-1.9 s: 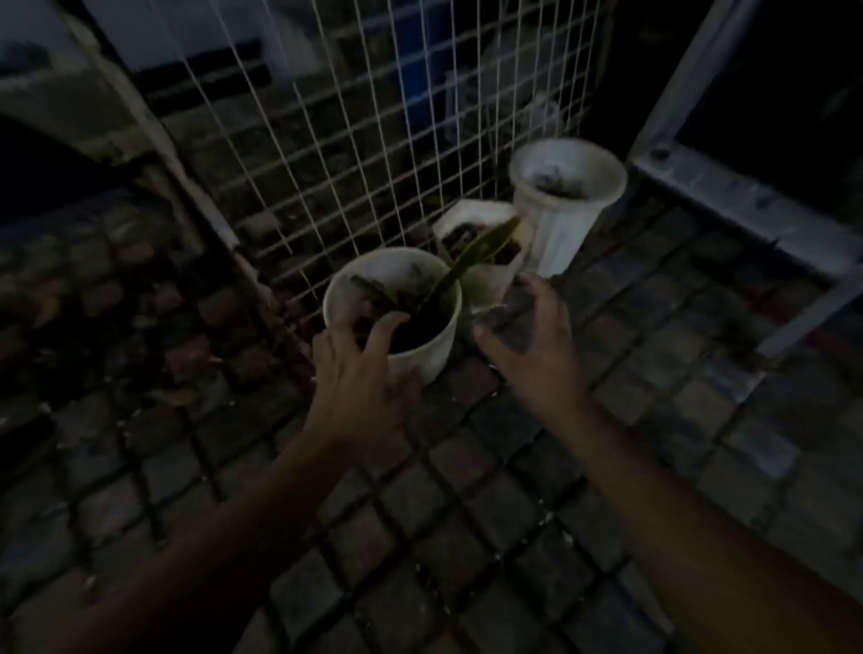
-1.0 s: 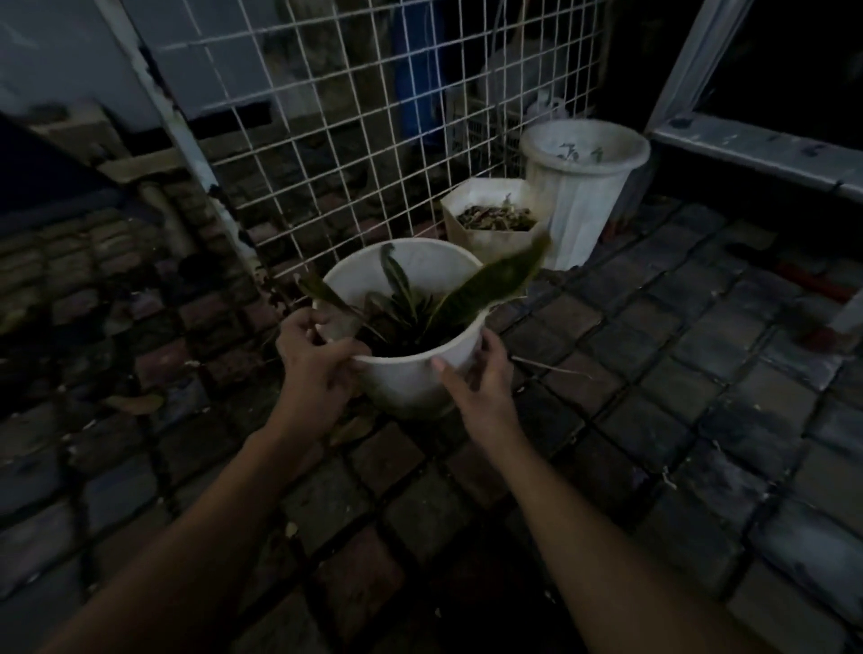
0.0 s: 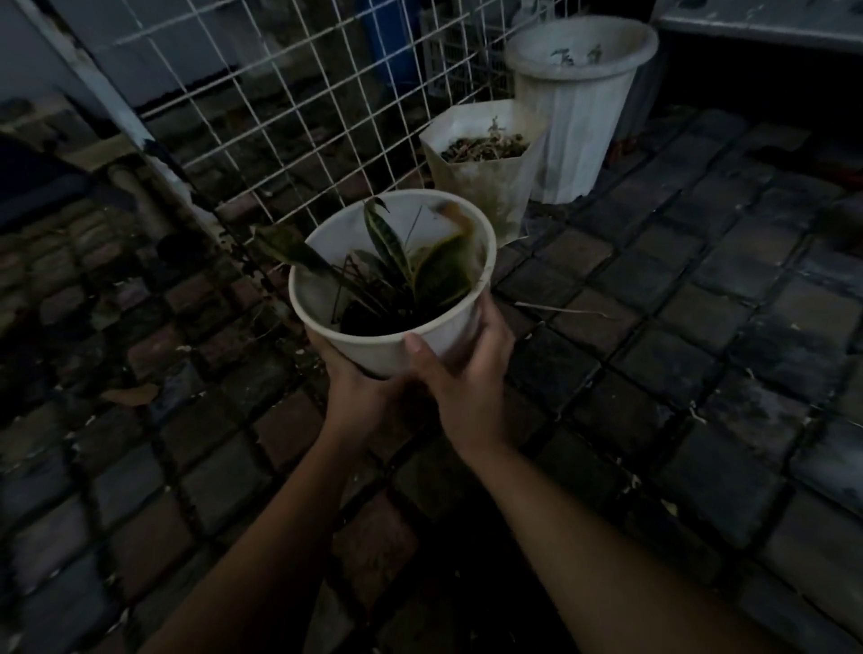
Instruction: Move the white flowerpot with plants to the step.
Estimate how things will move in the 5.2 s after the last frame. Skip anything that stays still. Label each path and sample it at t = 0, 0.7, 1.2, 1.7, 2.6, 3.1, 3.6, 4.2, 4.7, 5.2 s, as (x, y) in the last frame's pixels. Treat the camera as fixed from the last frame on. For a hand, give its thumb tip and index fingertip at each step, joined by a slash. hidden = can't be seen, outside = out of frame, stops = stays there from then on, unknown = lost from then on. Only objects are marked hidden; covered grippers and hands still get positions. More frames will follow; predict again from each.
round white flowerpot with snake plant: (394, 283) (396, 289) (395, 269) hidden hidden hidden hidden hidden hidden outside
left hand: (427, 364)/(309, 315) (431, 381)/(316, 326) (421, 335)/(306, 262) unknown
right hand: (410, 338)/(477, 286) (450, 372)/(476, 295) (432, 320)/(480, 253) unknown

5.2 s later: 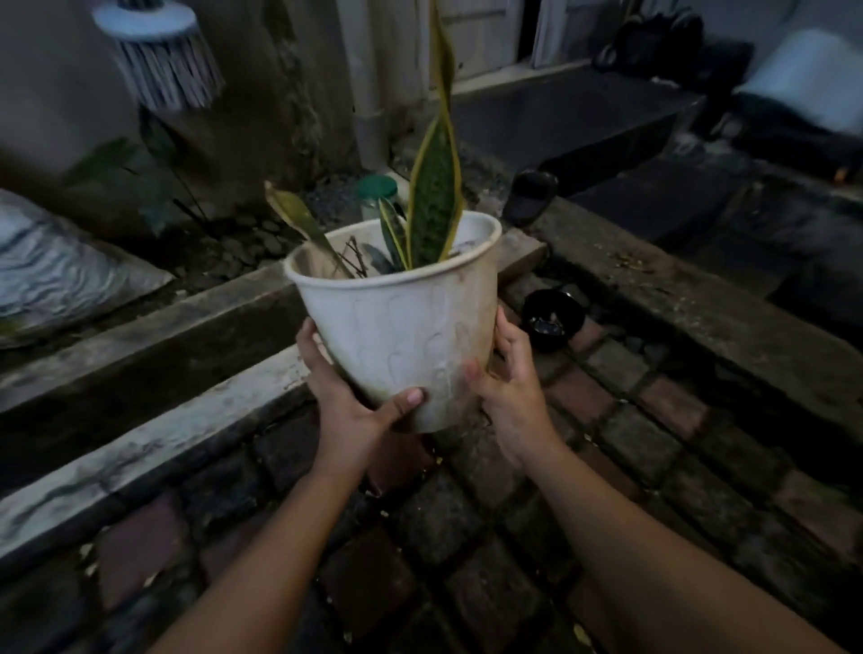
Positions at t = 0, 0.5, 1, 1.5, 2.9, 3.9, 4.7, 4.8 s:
round white flowerpot with snake plant: (401, 318) (389, 345) (416, 347) (414, 339) (428, 330) (445, 322) (455, 317) (453, 317)
left hand: (423, 384)/(316, 314) (398, 430)/(309, 356) (405, 431)/(334, 361) (383, 413)/(337, 346) (381, 334)/(373, 324) (409, 334)/(402, 337) (394, 313)/(400, 308) (393, 314)/(397, 305)
right hand: (457, 360)/(490, 308) (443, 399)/(462, 350) (451, 408)/(478, 368) (470, 372)/(474, 375) (488, 321)/(493, 297) (510, 318)/(505, 305) (513, 331)/(511, 330) (508, 330)/(507, 327)

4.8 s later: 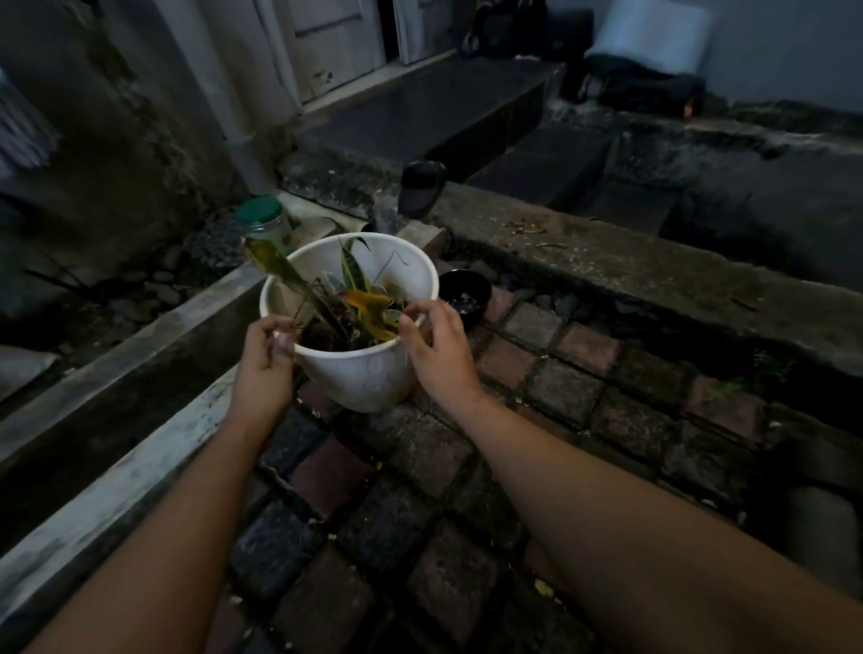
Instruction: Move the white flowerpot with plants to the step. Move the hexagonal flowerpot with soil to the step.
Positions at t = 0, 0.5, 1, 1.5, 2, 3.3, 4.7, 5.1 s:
round white flowerpot with snake plant: (352, 320) (360, 293) (360, 293) (360, 293) hidden hidden hidden hidden
left hand: (282, 333)/(288, 322) (305, 256)/(286, 204) unknown
right hand: (402, 318)/(403, 315) (494, 255)/(476, 237) unknown

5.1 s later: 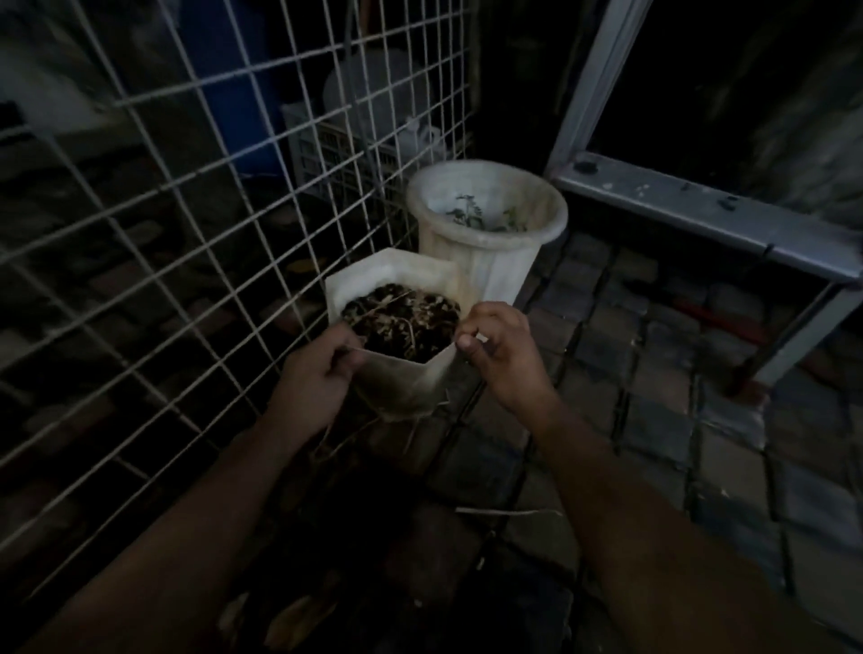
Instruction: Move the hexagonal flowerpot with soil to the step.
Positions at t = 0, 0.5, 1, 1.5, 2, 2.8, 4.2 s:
hexagonal flowerpot with soil: (399, 330) (397, 345) (407, 357) (406, 350) (400, 353) (407, 196) hidden
left hand: (353, 356)/(357, 362) (412, 411)/(322, 331) (435, 430)/(336, 352) (436, 439)/(344, 372) (422, 442)/(345, 369) (413, 295)/(288, 172) unknown
right hand: (460, 337)/(456, 342) (407, 377)/(411, 380) (413, 394)/(488, 318) (418, 429)/(462, 353) (413, 434)/(450, 379) (415, 278)/(501, 210) unknown

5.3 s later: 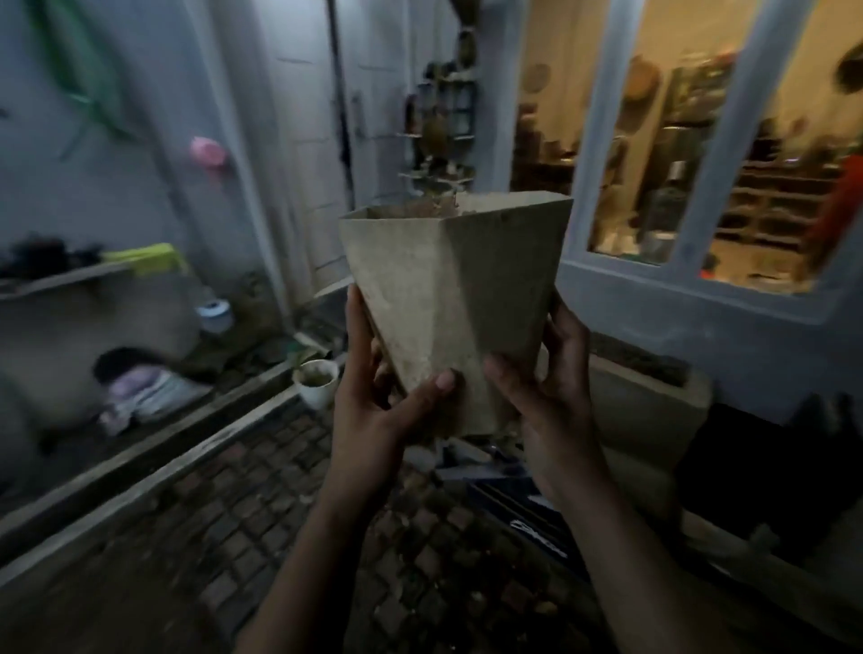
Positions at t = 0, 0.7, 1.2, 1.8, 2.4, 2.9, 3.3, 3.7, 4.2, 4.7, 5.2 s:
hexagonal flowerpot with soil: (454, 310) (229, 254) (228, 255) (243, 357) (270, 404) (270, 406) stops
left hand: (452, 375)/(353, 278) (223, 287)/(166, 254) (227, 277)/(189, 256) (243, 367)/(218, 360) (273, 415)/(252, 406) (273, 415)/(248, 406) (274, 423)/(249, 414) (278, 430)/(255, 417) (268, 429)/(254, 418) (266, 415)/(255, 406) (268, 412)/(255, 409)
right hand: (492, 353)/(542, 286) (255, 281)/(274, 249) (245, 272)/(254, 259) (253, 364)/(261, 354) (280, 409)/(285, 398) (281, 409)/(284, 398) (283, 420)/(287, 409) (283, 409)/(289, 411) (282, 409)/(286, 409) (283, 405)/(280, 398) (282, 406)/(284, 397)

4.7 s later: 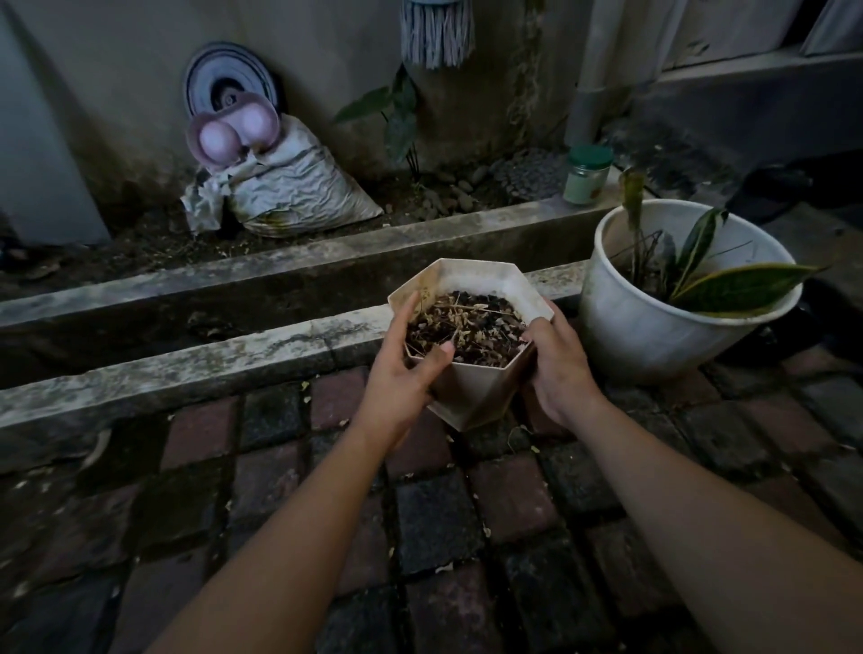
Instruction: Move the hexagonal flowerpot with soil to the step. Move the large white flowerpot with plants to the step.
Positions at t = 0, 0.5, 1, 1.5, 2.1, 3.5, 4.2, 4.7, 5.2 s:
hexagonal flowerpot with soil: (471, 341) (467, 335) (471, 319) (471, 319) (474, 316) hidden hidden hidden hidden
left hand: (448, 344)/(419, 292) (459, 340)/(421, 303) (481, 317)/(434, 295) (477, 324)/(431, 321) (458, 339)/(444, 324) unknown
right hand: (521, 330)/(518, 296) (515, 333)/(537, 297) (523, 307)/(527, 271) (517, 318)/(535, 284) (505, 327)/(514, 327) unknown

